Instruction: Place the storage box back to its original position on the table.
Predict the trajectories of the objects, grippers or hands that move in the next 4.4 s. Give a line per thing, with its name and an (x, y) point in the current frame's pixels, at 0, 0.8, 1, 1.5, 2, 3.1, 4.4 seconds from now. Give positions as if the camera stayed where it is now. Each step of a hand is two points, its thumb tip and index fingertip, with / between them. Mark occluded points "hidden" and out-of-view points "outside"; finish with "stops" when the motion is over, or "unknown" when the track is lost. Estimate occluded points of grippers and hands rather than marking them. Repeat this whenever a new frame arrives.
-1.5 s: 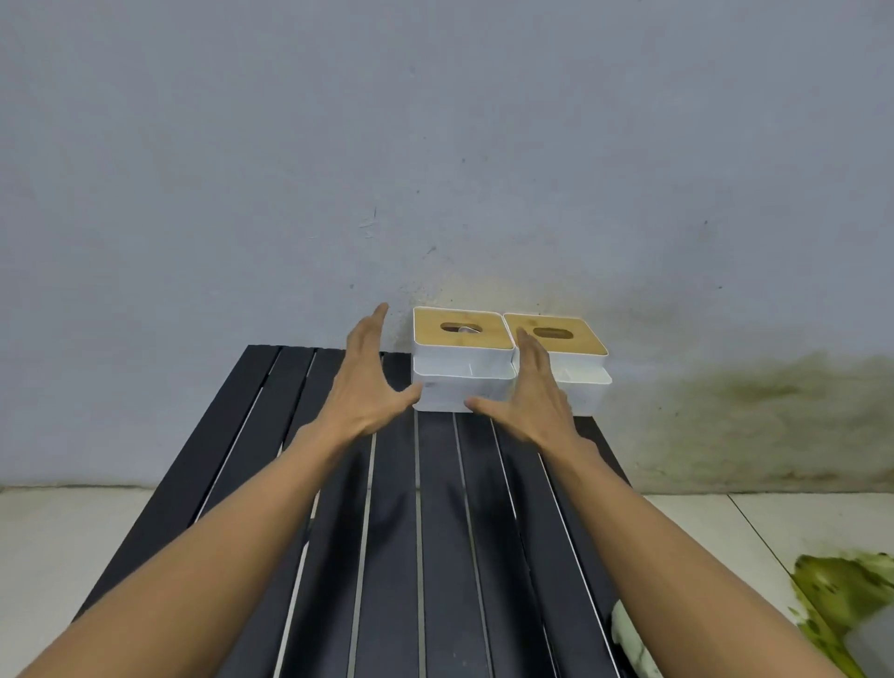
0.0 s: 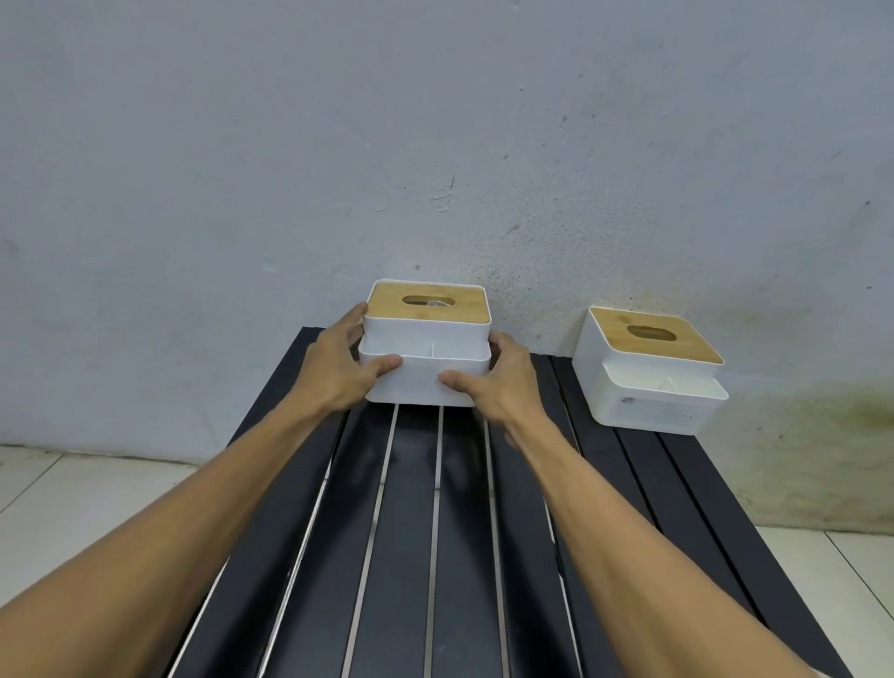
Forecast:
white storage box with wooden lid: (650, 369) (650, 369) (650, 369) (650, 369) (650, 369) (576, 354) (566, 359)
left hand: (400, 358)/(368, 299) (371, 359)/(351, 306) (373, 358)/(354, 316) (384, 341)/(342, 292) (618, 357)/(584, 270) (575, 403)/(531, 310) (545, 395)/(513, 320)
right hand: (432, 382)/(475, 341) (426, 377)/(462, 339) (429, 380)/(466, 342) (436, 373)/(491, 322) (676, 387)/(735, 325) (596, 411)/(636, 327) (587, 413)/(639, 342)

